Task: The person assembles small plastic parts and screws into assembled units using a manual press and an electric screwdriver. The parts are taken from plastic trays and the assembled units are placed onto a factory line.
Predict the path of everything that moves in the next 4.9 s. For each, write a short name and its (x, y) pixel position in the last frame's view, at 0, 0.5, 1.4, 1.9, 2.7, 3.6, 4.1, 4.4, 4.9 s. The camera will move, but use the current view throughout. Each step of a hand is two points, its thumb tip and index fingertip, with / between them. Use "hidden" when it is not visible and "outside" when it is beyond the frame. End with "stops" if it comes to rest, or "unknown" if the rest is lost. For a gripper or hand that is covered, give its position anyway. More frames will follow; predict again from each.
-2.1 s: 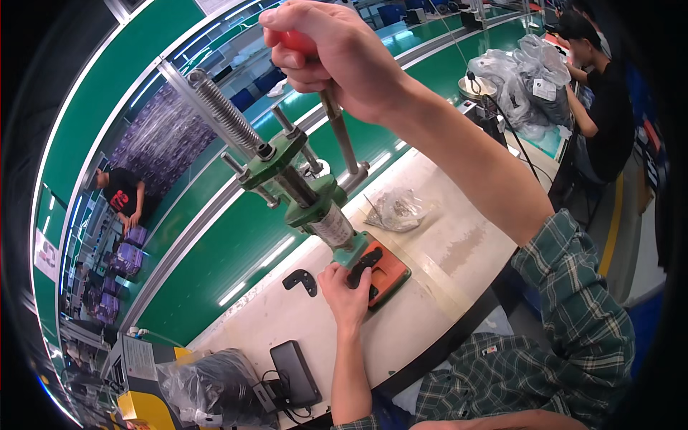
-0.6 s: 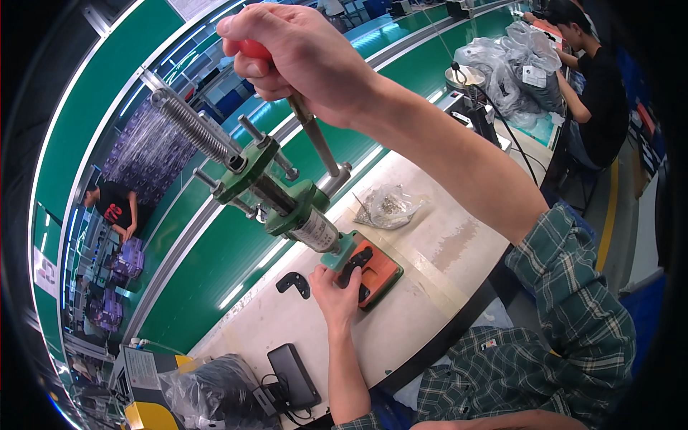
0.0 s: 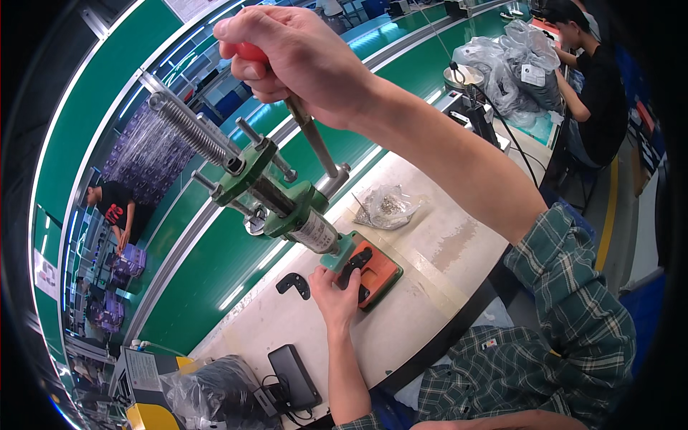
press lever with red ball knob: (300, 113) (299, 112) (362, 162) (362, 160) (361, 165) (397, 222) (386, 223) (383, 215) (306, 123)
right hand: (221, 39)/(224, 60) (221, 35)/(224, 59) (389, 131)/(370, 154) (389, 128)/(372, 153) (384, 131)/(370, 159) (453, 287)/(458, 290) (426, 275)/(433, 275) (421, 271)/(423, 268) (258, 62)/(245, 58)

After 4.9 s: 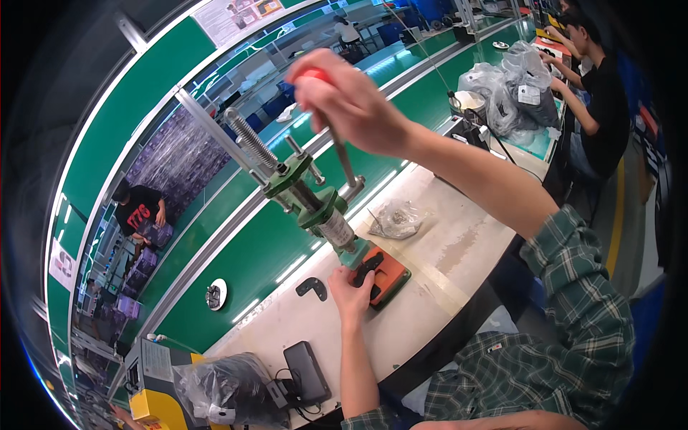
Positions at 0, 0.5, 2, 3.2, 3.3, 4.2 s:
press lever with red ball knob: (335, 138) (315, 131) stops
black curved plastic part: (367, 269) (337, 278) (449, 256) stops
black electric screwdriver: (474, 138) (474, 138) (490, 110) stops
left hand: (373, 273)/(361, 264) (347, 273)/(336, 271) (452, 261)/(446, 250) stops
right hand: (303, 90)/(291, 86) (389, 157)/(381, 116) (481, 94)/(479, 96) (484, 101)/(481, 102) (481, 101)/(479, 103) (485, 111)/(479, 108)

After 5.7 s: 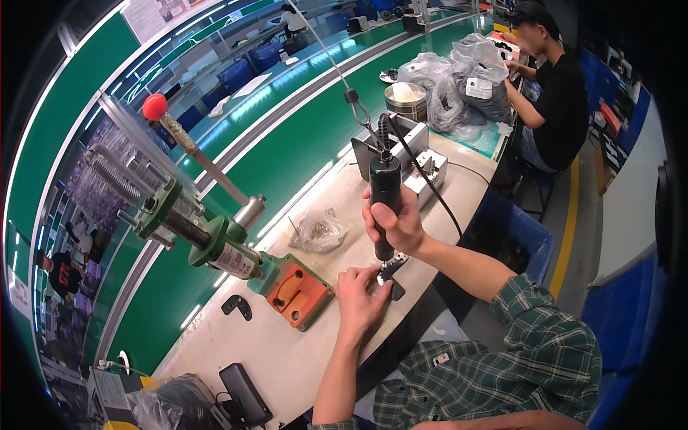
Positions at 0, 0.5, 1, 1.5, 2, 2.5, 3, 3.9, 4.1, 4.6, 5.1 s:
black curved plastic part: (391, 270) (391, 271) (390, 270) (390, 274) (390, 277) (390, 268) (382, 267) (450, 289) hidden hidden hidden
black electric screwdriver: (385, 202) (382, 205) (380, 206) (377, 217) (374, 224) (427, 168) (412, 163) (416, 181) stops
left hand: (390, 285)/(380, 269) (390, 284)/(375, 274) (390, 283)/(375, 274) (392, 283)/(375, 274) (394, 283)/(374, 272) (394, 281)/(376, 267) (383, 274)/(375, 266) (435, 316)/(420, 295) (387, 347)/(373, 337) outside (324, 426)/(309, 426)
right hand: (371, 206)/(365, 193) (367, 213)/(364, 198) (367, 216)/(363, 199) (364, 233)/(360, 213) (368, 247)/(359, 224) (445, 173)/(405, 151) (396, 173)/(407, 160) (464, 286)/(461, 282) (502, 272)/(505, 268) (495, 274)/(497, 266) (429, 329)/(427, 329)

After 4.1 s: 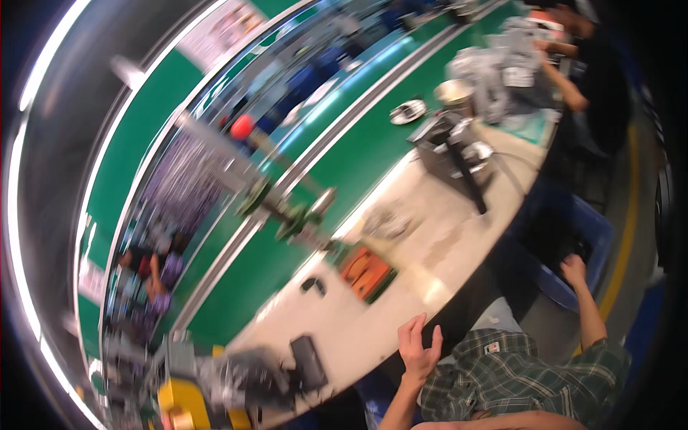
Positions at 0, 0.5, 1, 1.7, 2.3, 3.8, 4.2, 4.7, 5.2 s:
black curved plastic part: hidden hidden hidden (365, 396) (360, 284) (350, 274) stops
left hand: (436, 326)/(423, 314) (352, 422)/(351, 425) (376, 411)/(363, 411) outside/(331, 429) (348, 293)/(346, 282) (220, 379)/(218, 381) (231, 381)/(231, 380) (230, 384)/(227, 382) (302, 350)/(298, 346)
right hand: (562, 264)/(566, 260) (558, 267)/(560, 258) (484, 317)/(482, 317) (381, 398)/(361, 390) (385, 281)/(369, 272) (375, 281)/(367, 234) (372, 265)/(372, 233) (376, 249)/(375, 226) (371, 312)/(355, 295)

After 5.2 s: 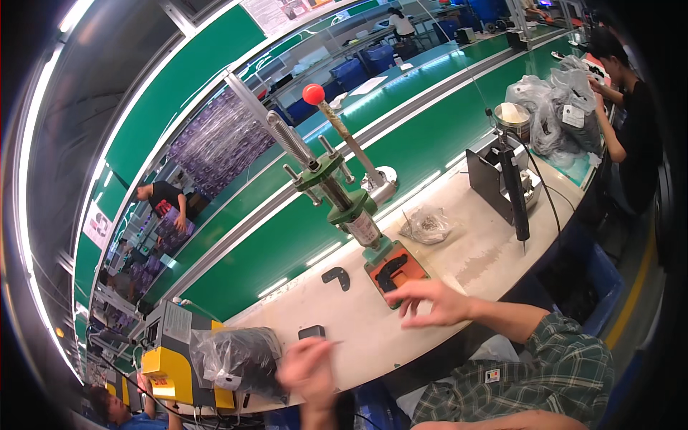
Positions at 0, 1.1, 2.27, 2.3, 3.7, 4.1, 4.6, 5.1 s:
left hand: (320, 345)/(318, 341) (384, 286)/(383, 280) (381, 286)/(378, 277) (382, 286)/(378, 277) (391, 287)/(384, 276) (392, 287)/(387, 278) (395, 275)/(386, 267) (394, 274)/(387, 265)
right hand: (403, 317)/(390, 296) (408, 272)/(395, 266) (431, 227)/(430, 225) (431, 227)/(430, 224) (397, 265)/(394, 261) stops

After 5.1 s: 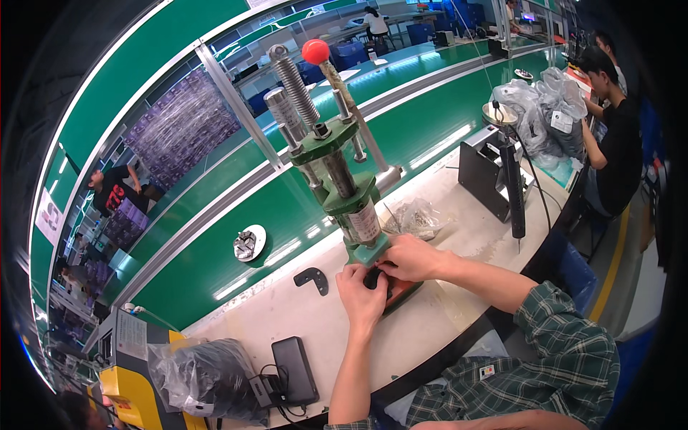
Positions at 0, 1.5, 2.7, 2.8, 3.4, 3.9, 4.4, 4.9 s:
press lever with red ball knob: (351, 109) (351, 109) (366, 115) (370, 115) (374, 117) (373, 116) (370, 116) hidden
right hand: (384, 269)/(383, 262) (430, 235)/(420, 233) (308, 27)/(308, 44) (323, 26)/(319, 43) (329, 21)/(319, 38) stops

